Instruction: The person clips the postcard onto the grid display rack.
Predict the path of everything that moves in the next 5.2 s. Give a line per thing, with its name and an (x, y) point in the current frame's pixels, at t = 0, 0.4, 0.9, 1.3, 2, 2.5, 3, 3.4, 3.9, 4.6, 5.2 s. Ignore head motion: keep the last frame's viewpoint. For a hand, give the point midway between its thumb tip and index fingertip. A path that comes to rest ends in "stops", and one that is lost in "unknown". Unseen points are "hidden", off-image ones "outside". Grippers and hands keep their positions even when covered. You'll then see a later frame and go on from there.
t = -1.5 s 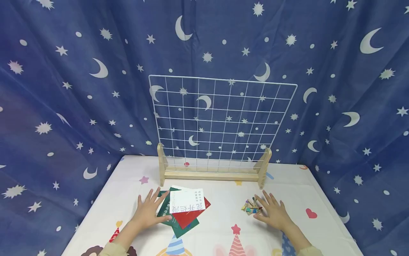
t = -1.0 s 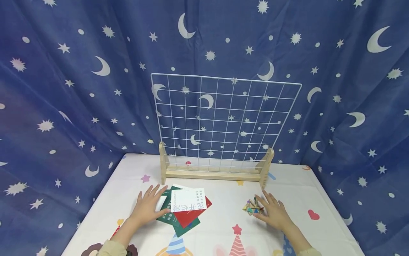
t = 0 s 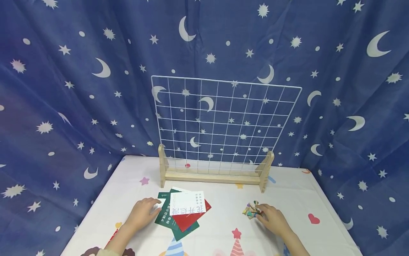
white postcard with Chinese writing: (188, 203) (188, 203) (188, 203) (188, 203) (188, 203) (188, 202) (188, 201) (188, 201) (185, 201) (181, 198) (179, 191)
left hand: (161, 206) (163, 206) (170, 204) (176, 201) (184, 201) (183, 202) (181, 202) (182, 200) (177, 197) (170, 196) (168, 193)
right hand: (255, 211) (253, 213) (254, 214) (255, 212) (256, 212) (257, 213) (258, 215) (263, 215) (264, 214) (265, 214) (260, 215)

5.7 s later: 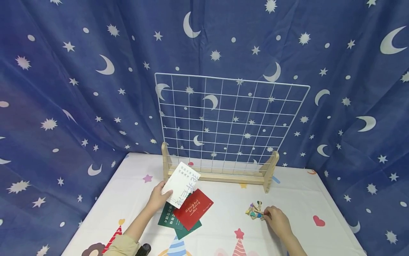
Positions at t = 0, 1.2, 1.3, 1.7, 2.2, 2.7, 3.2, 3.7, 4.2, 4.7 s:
white postcard with Chinese writing: (181, 185) (181, 185) (181, 184) (181, 185) (181, 184) (180, 182) (180, 180) (178, 176) (175, 169) (173, 158)
wooden clip with red heart: (265, 214) (264, 218) (264, 217) (264, 217) (265, 215) (267, 210) (262, 204) (253, 204) (249, 202) (242, 196)
left hand: (170, 187) (170, 188) (170, 188) (170, 188) (170, 187) (171, 186) (171, 186) (170, 183) (169, 177) (166, 166)
right hand: (264, 217) (262, 220) (263, 220) (263, 220) (265, 219) (264, 204) (261, 200) (253, 202) (249, 201) (241, 195)

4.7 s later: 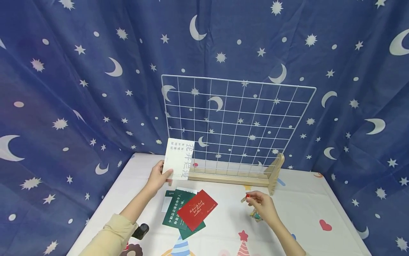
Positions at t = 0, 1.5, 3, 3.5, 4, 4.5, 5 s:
white postcard with Chinese writing: (178, 159) (179, 122) (181, 108) stops
wooden clip with red heart: (246, 198) (228, 157) (201, 86) (200, 87) (198, 89) stops
left hand: (171, 167) (170, 130) (174, 117) (176, 116) (175, 113) (172, 113) (169, 113)
right hand: (245, 197) (229, 159) (202, 84) (201, 85) (201, 87) (201, 88) (208, 91)

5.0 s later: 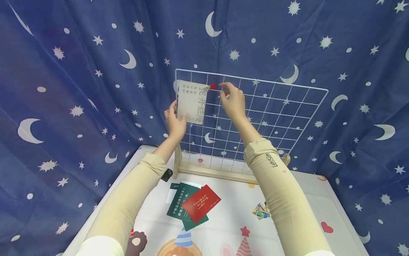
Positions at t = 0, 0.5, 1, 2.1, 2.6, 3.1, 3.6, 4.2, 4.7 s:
left hand: (180, 107) (176, 112) (186, 121) (192, 172) (190, 188) (189, 197) (195, 198) (192, 203) (193, 203)
right hand: (220, 88) (224, 97) (228, 110) (246, 157) (252, 178) (256, 194) (266, 197) (270, 200) (273, 203)

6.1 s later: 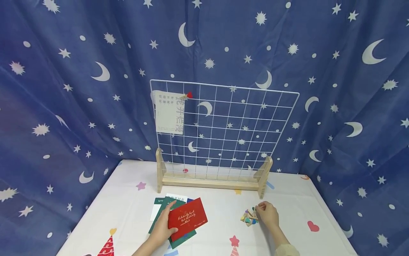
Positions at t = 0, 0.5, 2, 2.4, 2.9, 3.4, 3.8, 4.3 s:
red postcard with gold script: (188, 218) (188, 219) (188, 203) (189, 198) (190, 193) (191, 188) stops
wooden clip with green decoration: (254, 210) (254, 210) (255, 211) (256, 211) (258, 210) (259, 207) (264, 204) (259, 209)
left hand: (177, 215) (176, 222) (176, 205) (177, 201) unknown
right hand: (258, 207) (257, 208) (256, 210) (257, 210) (259, 208) (260, 204) (261, 199) (255, 203)

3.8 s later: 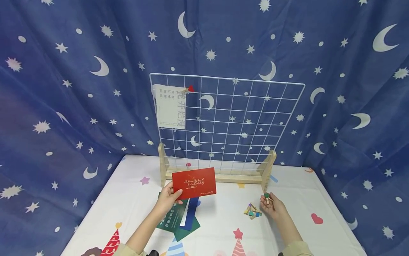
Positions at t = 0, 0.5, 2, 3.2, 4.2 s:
red postcard with gold script: (194, 183) (194, 183) (203, 178) (210, 160) (213, 145)
wooden clip with green decoration: (267, 198) (263, 202) (251, 197) (250, 190) (244, 179)
left hand: (182, 187) (182, 187) (187, 180) (194, 164) (196, 149)
right hand: (264, 193) (259, 197) (253, 196) (252, 190) (247, 179)

